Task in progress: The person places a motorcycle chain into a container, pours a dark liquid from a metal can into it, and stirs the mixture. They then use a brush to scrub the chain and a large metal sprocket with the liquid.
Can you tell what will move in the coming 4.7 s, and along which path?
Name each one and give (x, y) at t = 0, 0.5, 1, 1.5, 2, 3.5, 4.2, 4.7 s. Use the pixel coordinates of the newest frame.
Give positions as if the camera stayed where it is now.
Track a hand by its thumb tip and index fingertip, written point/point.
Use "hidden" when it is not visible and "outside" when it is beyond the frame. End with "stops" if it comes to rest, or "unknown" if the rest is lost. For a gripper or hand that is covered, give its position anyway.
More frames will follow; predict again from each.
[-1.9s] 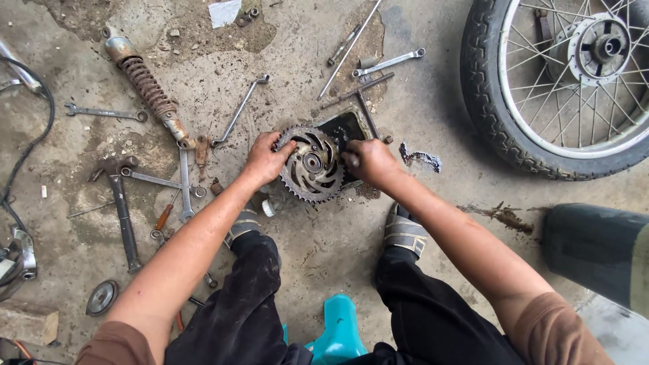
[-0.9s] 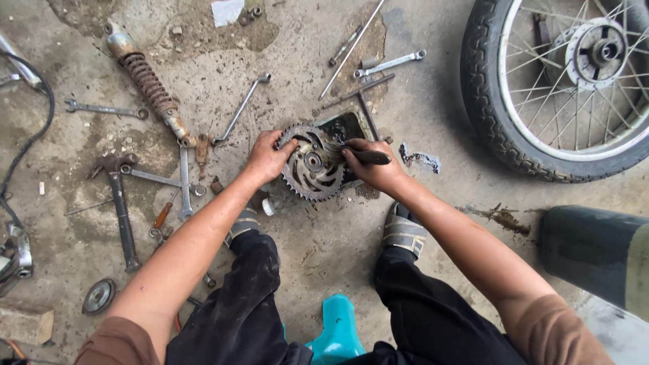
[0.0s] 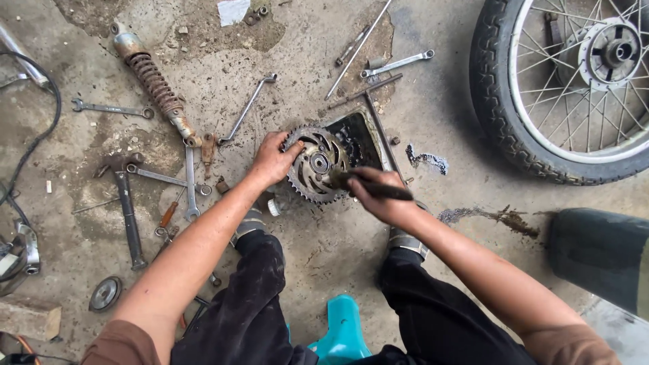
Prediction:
dark-handled paintbrush: (367, 186) (365, 185) (367, 177) (370, 145) (372, 176) (353, 161) (370, 157) (360, 158)
right hand: (352, 176)/(347, 169) (357, 179)/(353, 169) (359, 169)/(356, 161) (352, 149)/(352, 144) (359, 175)/(357, 166) (347, 162)/(345, 154) (357, 159)/(353, 150) (340, 157)/(334, 146)

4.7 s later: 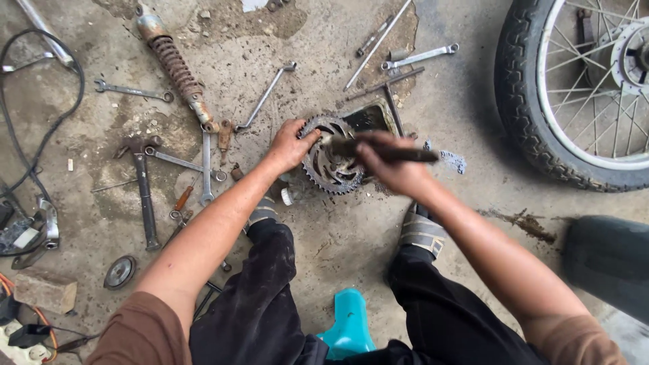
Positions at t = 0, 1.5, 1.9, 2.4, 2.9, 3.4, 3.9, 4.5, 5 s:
dark-handled paintbrush: (380, 151) (368, 162) (362, 172) (376, 148) (363, 163) (402, 133) (376, 136) (359, 142) (352, 142)
left hand: (314, 135)/(305, 135) (315, 132)/(305, 133) (314, 132)/(305, 132) (313, 133)/(305, 132) (314, 133)/(305, 134) (310, 145)/(300, 133) (312, 143)/(299, 123) (304, 151)/(299, 129) (306, 152)/(298, 133)
right hand: (359, 149)/(354, 138) (350, 164)/(344, 152) (349, 165)/(344, 153) (364, 151)/(362, 143) (347, 161)/(341, 149) (381, 141)/(379, 129) (367, 130)/(369, 124) (343, 139)/(344, 125) (328, 139)/(331, 125)

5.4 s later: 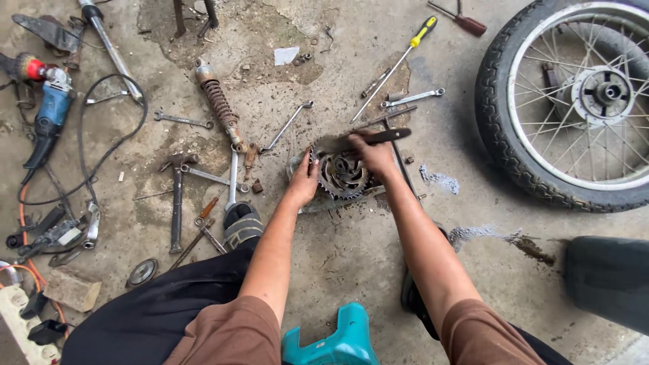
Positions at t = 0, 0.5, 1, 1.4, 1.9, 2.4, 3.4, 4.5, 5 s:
dark-handled paintbrush: (363, 140) (362, 142) (358, 135) (352, 135) (374, 148) (370, 144) (372, 143) (359, 131) (374, 140)
right hand: (345, 136)/(348, 130) (347, 136)/(348, 137) (339, 129)/(342, 132) (344, 129)/(347, 129) (368, 148)/(374, 148) (359, 133)/(361, 135) (361, 132)/(363, 136) (344, 128)/(347, 124) (366, 146)/(370, 146)

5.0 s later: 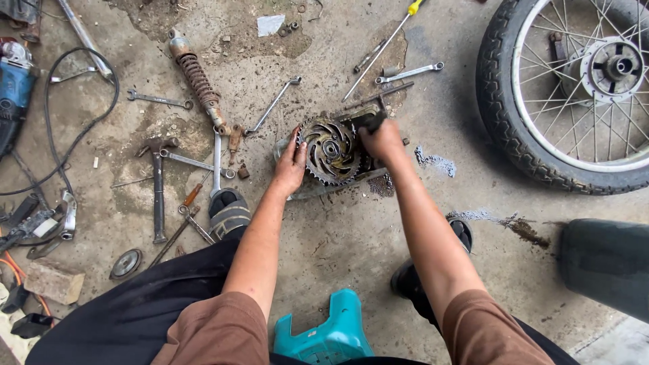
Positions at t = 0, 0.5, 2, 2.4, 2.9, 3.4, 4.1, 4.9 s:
dark-handled paintbrush: (369, 123) (355, 116) (355, 122) (355, 123) (348, 138) (344, 139) (345, 138) (350, 124)
left hand: (303, 148)/(298, 131) (303, 149)/(299, 132) (301, 146)/(298, 129) (287, 144)/(298, 137) stops
right hand: (361, 129)/(365, 129) (340, 117)/(339, 108) (337, 120)/(337, 118) (339, 121)/(341, 121) (335, 133)/(335, 132) (333, 134)/(330, 133) (330, 134)/(331, 133) (331, 135)/(330, 128)

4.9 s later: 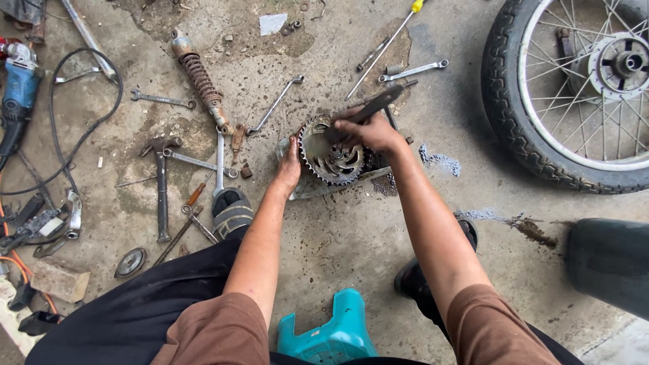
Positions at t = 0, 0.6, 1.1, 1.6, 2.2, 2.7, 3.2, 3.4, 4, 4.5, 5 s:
dark-handled paintbrush: (353, 121) (344, 123) (353, 115) (350, 120) (367, 125) (352, 125) (346, 134) (348, 133) (346, 126) (344, 128) (355, 120)
right hand: (334, 131)/(332, 125) (330, 117)/(331, 110) (334, 115)/(337, 115) (334, 118)/(334, 113) (355, 133)/(365, 132) (328, 125)/(334, 121) (327, 134)/(330, 132) (331, 132)/(333, 129) (327, 127)/(329, 126) (331, 121)/(333, 121) (333, 120)/(334, 119)

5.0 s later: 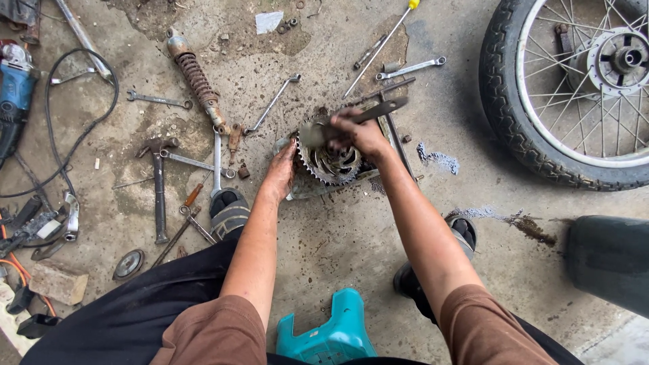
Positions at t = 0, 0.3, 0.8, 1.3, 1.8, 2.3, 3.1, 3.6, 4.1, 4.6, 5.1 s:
dark-handled paintbrush: (353, 121) (385, 105) (373, 108) (368, 124) (360, 131) (355, 138) (385, 111) (368, 122) (366, 116) (373, 122) (383, 127)
left hand: (288, 145)/(293, 143) (288, 144)/(294, 143) (290, 144)/(292, 140) (290, 143)/(292, 140) (295, 143)/(306, 149) (296, 139)/(306, 148) (299, 140)/(308, 151) stops
right hand: (330, 121)/(332, 120) (361, 106)/(366, 100) (353, 115)/(356, 110) (347, 127)/(349, 125) (338, 133)/(340, 133) (342, 135)/(343, 133) (361, 111)/(363, 106) (345, 129)/(348, 123) (343, 119)/(345, 112) (357, 126)/(360, 120) (357, 131)/(359, 126)

